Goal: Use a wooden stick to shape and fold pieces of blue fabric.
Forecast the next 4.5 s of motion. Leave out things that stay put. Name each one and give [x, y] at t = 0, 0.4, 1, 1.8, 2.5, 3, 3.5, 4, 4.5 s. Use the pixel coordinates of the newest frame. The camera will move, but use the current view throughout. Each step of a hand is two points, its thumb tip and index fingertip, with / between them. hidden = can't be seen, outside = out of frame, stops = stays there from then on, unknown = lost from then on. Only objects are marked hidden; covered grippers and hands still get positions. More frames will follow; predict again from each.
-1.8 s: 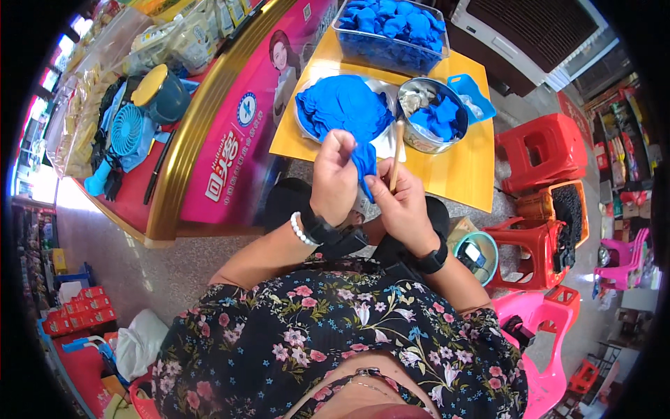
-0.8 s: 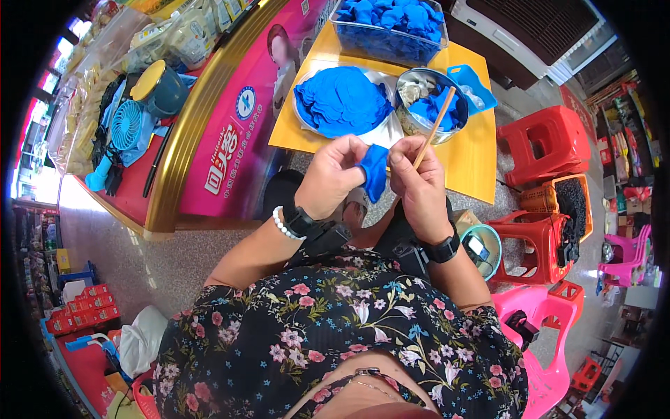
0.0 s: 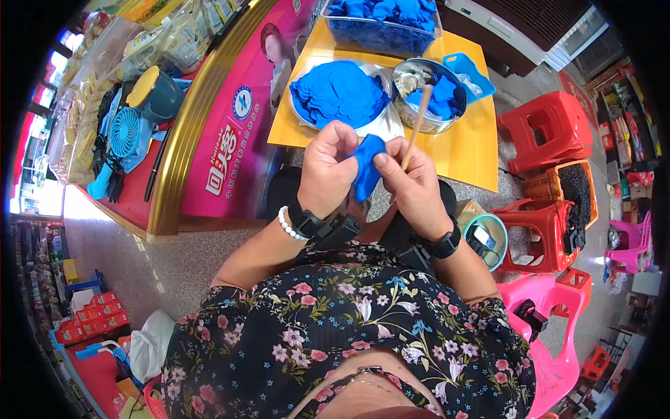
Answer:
small blue fabric piece: [367, 164] [380, 142] [375, 138] [370, 145] [367, 138] [369, 148] [374, 160] [377, 152] [372, 141]
thin wooden stick: [412, 136] [426, 128] [418, 131] [426, 124] [419, 122] [406, 124] [417, 127] [426, 124] [420, 128]
left hand: [368, 153]/[357, 147] [373, 156]/[370, 140] [369, 150]/[376, 142] [355, 133]/[376, 127] [376, 161]/[388, 171] [380, 171]/[384, 166] [385, 192]/[384, 193] [385, 179]/[387, 181] [353, 134]/[370, 124]
right hand: [380, 158]/[380, 159] [394, 144]/[397, 149] [386, 149]/[392, 153] [389, 145]/[386, 145] [398, 131]/[387, 133] [381, 140]/[375, 142] [382, 145]/[379, 149] [386, 141]/[385, 142] [380, 152]/[384, 152]

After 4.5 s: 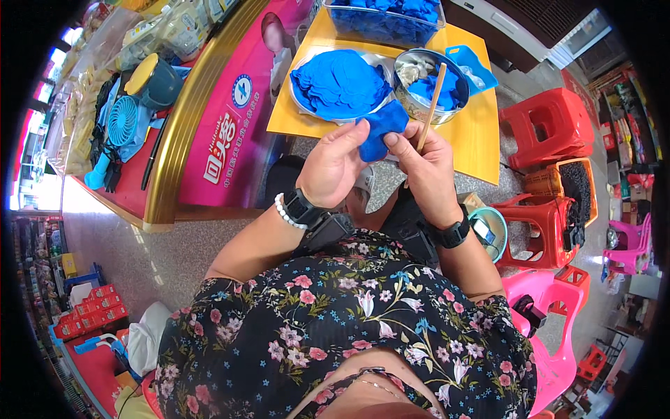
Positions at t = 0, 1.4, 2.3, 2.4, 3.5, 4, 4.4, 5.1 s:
small blue fabric piece: [381, 130] [374, 158] [329, 112] [326, 114] [358, 119] [356, 120] [350, 123] [361, 128]
thin wooden stick: [429, 117] [394, 123] [380, 114] [367, 122] [386, 135] [387, 135] [375, 146] [385, 146]
left hand: [361, 122]/[379, 112] [377, 141]/[390, 132] [304, 89]/[323, 84] [302, 88]/[320, 83] [333, 104]/[341, 92] [340, 115]/[344, 103] [342, 113]/[341, 97] [354, 126]/[342, 142]
right hand: [389, 141]/[392, 141] [387, 133]/[369, 134] [393, 146]/[381, 139] [390, 149]/[379, 138] [393, 147]/[381, 138] [394, 151]/[383, 145] [387, 158]/[375, 155] [390, 156]/[377, 153]

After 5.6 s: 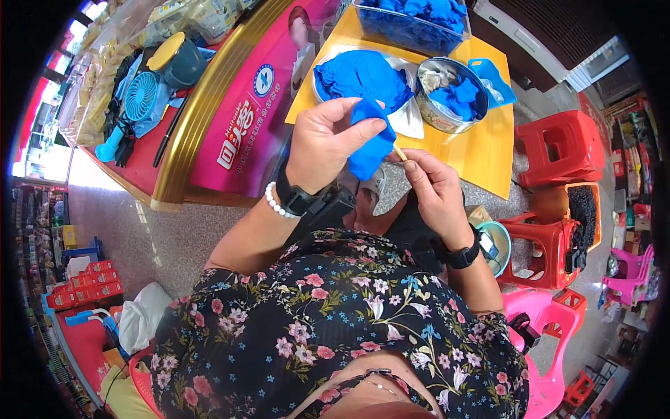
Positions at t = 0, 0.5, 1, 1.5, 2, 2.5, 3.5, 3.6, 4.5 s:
small blue fabric piece: [372, 140] [377, 146] [390, 132] [375, 130] [384, 141] [383, 144] [390, 139] [384, 140] [369, 137]
thin wooden stick: [399, 152] [401, 158] [412, 151] [404, 146] [406, 155] [398, 163] [416, 157] [410, 155] [396, 154]
left hand: [378, 120]/[380, 110] [389, 134]/[394, 125] [380, 136]/[382, 135] [366, 113]/[365, 110] [385, 130]/[384, 134] [388, 147]/[385, 141] [385, 132]/[384, 136] [378, 123]/[379, 131] [358, 106]/[374, 118]
right hand: [408, 163]/[397, 157] [406, 166]/[395, 157] [416, 159]/[401, 152] [413, 163]/[398, 159] [412, 164]/[398, 159] [414, 171]/[407, 165] [418, 164]/[413, 159] [417, 165]/[410, 161] [406, 168]/[397, 169]

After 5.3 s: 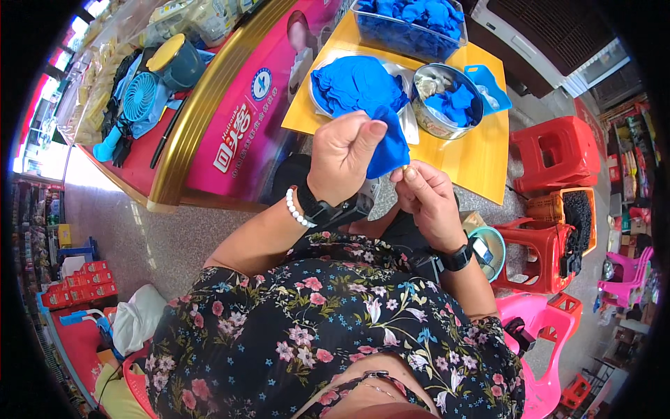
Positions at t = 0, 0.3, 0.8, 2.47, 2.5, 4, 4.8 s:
small blue fabric piece: [388, 145] [369, 147] [372, 147] [399, 154] [399, 154] [385, 153] [393, 158]
left hand: [379, 124]/[361, 143] [358, 116]/[368, 109] [360, 117]/[365, 111] [380, 138]/[388, 132] [386, 144]/[392, 136] [374, 127]/[380, 131] [382, 130]/[374, 142]

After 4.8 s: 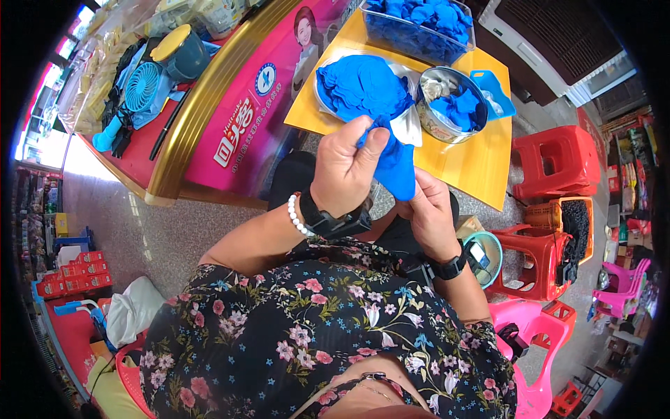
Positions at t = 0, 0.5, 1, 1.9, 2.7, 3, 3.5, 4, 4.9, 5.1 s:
small blue fabric piece: [395, 160] [381, 157] [373, 169] [384, 156] [381, 158] [389, 155] [400, 156] [397, 161] [387, 158] [389, 158]
thin wooden stick: hidden hidden [395, 173] hidden [404, 174] [412, 172] hidden hidden [408, 172] [409, 175]
left hand: [386, 131]/[377, 143] [383, 133]/[385, 125] [389, 152]/[384, 154] [382, 146]/[367, 157] [377, 132]/[380, 138] [378, 131]/[382, 134] [396, 142]/[390, 146] [391, 134]/[385, 134] [379, 133]/[374, 147] [375, 132]/[380, 143]
right hand: [408, 176]/[388, 181] [406, 177]/[389, 177] [403, 190]/[394, 194] [406, 182]/[391, 182] [410, 180]/[395, 193] [416, 176]/[401, 187] [417, 175]/[397, 179] [415, 179]/[395, 180] [412, 178]/[402, 180] [412, 181]/[400, 190]

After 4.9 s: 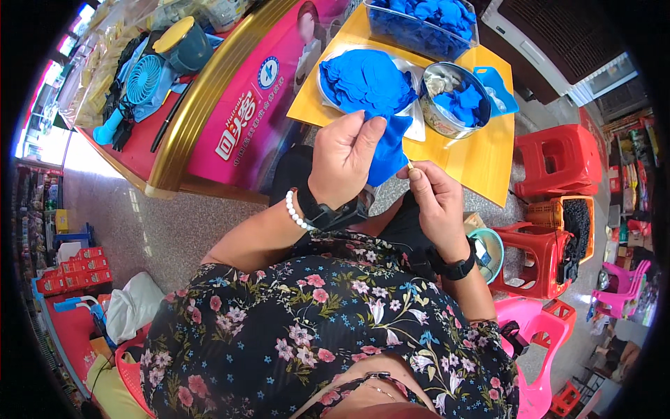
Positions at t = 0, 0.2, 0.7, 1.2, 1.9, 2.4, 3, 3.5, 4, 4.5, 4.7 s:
small blue fabric piece: [388, 150] [391, 150] [388, 146] [401, 150] [393, 153] [396, 163] [386, 145] [424, 109] [394, 132] stops
thin wooden stick: [409, 164] [410, 167] [412, 166] [415, 165] [420, 163] [415, 176] [404, 167] [430, 143] [414, 159] stops
left hand: [380, 124]/[375, 138] [377, 122]/[381, 135] [369, 115]/[388, 125] [391, 124]/[398, 132] [380, 135]/[379, 127] [377, 166]/[377, 159] [390, 186]/[392, 182] [368, 130]/[356, 79] [385, 133]/[380, 142] [375, 127]/[381, 117] [386, 127]/[387, 119]
right hand: [413, 170]/[403, 173] [413, 173]/[401, 183] [417, 171]/[402, 181] [422, 171]/[406, 175] [434, 175]/[424, 177] [426, 181]/[421, 183] [417, 174]/[411, 175] [437, 155]/[426, 156] [417, 167]/[403, 176] [418, 170]/[403, 180] [417, 173]/[402, 182]

